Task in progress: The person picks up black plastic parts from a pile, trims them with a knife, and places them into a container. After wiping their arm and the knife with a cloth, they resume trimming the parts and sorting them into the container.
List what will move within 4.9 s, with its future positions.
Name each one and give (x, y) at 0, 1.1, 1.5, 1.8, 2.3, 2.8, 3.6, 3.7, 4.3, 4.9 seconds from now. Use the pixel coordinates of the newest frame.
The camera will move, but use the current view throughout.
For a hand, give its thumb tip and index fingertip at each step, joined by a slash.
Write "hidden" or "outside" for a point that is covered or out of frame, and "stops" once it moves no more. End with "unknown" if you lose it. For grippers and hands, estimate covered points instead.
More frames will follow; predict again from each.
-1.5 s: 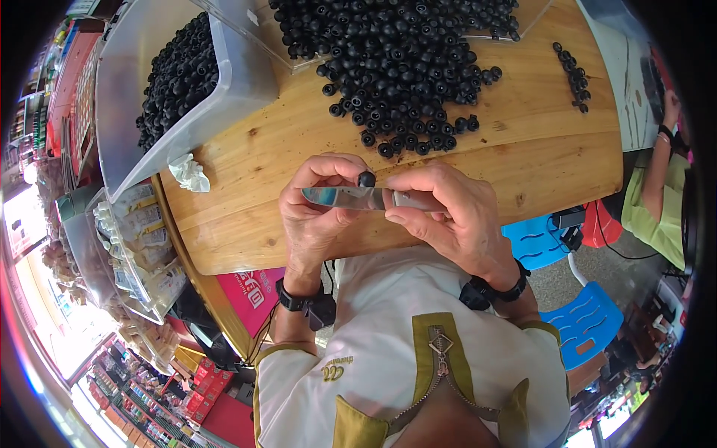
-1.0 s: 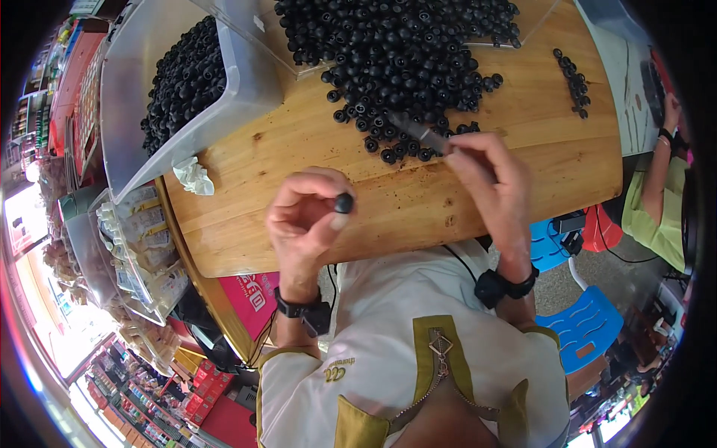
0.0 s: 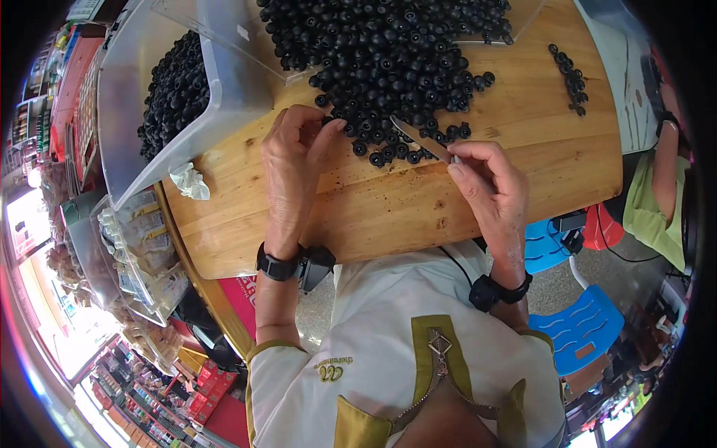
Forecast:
small steel knife: (441, 152) (371, 203) (385, 180) (450, 137) (447, 146) (436, 158) (375, 199) (374, 201) (459, 142) (442, 156)
round black plastic part: (328, 121) (362, 187) (354, 199) (162, 165) hidden hidden hidden hidden hidden hidden
round black plastic part: (360, 148) (360, 148) (360, 148) (360, 148) (360, 148) (362, 159) (365, 184) (365, 186) (128, 151) hidden
left hand: (338, 126)/(319, 121) (344, 216)/(345, 179) (352, 212)/(335, 194) (174, 174)/(152, 169) (333, 161)/(340, 145) (351, 168)/(357, 151) (357, 213)/(348, 173) (358, 215)/(348, 175) (135, 157)/(118, 150) (383, 171)/(363, 156)
right hand: (454, 166)/(454, 151) (390, 219)/(392, 195) (400, 209)/(402, 187) (466, 154)/(464, 141) (459, 163)/(458, 148) (447, 173)/(447, 157) (393, 215)/(395, 192) (393, 215)/(395, 194) (471, 158)/(469, 145) (455, 174)/(454, 158)

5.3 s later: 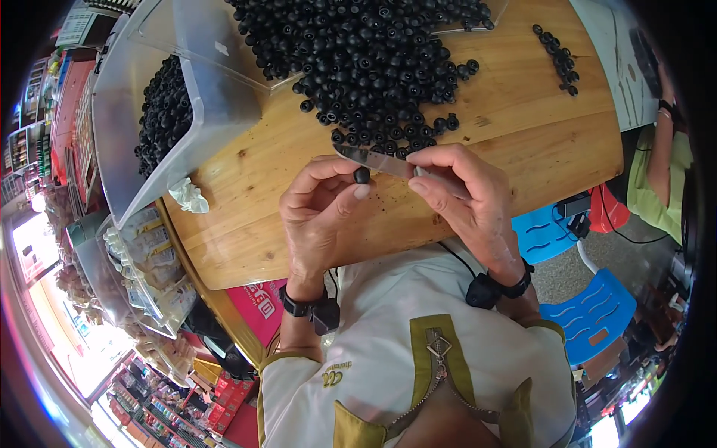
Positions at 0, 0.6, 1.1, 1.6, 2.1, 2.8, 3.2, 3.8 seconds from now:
small steel knife: (406, 169) (368, 201) (444, 122) (446, 136) (424, 153) (364, 204) (363, 211) (457, 121)
round black plastic part: (362, 175) (350, 188) (245, 193) hidden hidden hidden hidden hidden
round black plastic part: (338, 136) (338, 136) (338, 136) (338, 136) (334, 142) (349, 186) (347, 195) (143, 191)
left hand: (363, 194)/(350, 168) (350, 213)/(334, 180) (254, 199)/(232, 185) (305, 171)/(307, 156) (328, 156)/(332, 136) (343, 218)/(333, 173) (344, 226)/(337, 181) (148, 194)/(134, 192)
right hand: (413, 184)/(418, 162) (391, 214)/(387, 191) (464, 141)/(459, 126) (458, 153)/(455, 137) (439, 169)/(438, 154) (384, 218)/(380, 190) (384, 224)/(381, 196) (469, 135)/(472, 124)

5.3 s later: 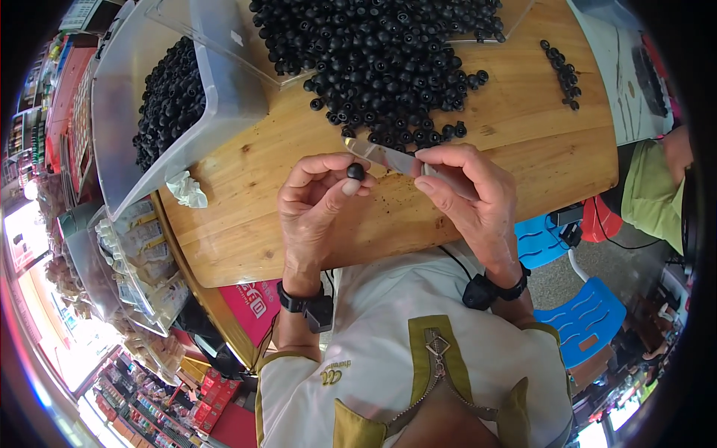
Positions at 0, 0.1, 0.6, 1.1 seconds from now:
small steel knife: (412, 167) (396, 174) (365, 200) (367, 206)
left hand: (352, 186)/(344, 161) (349, 189)/(339, 164) (343, 215)/(335, 167) (347, 218)/(334, 175)
right hand: (418, 182)/(426, 158) (410, 190)/(414, 166) (381, 219)/(387, 189) (385, 220)/(387, 196)

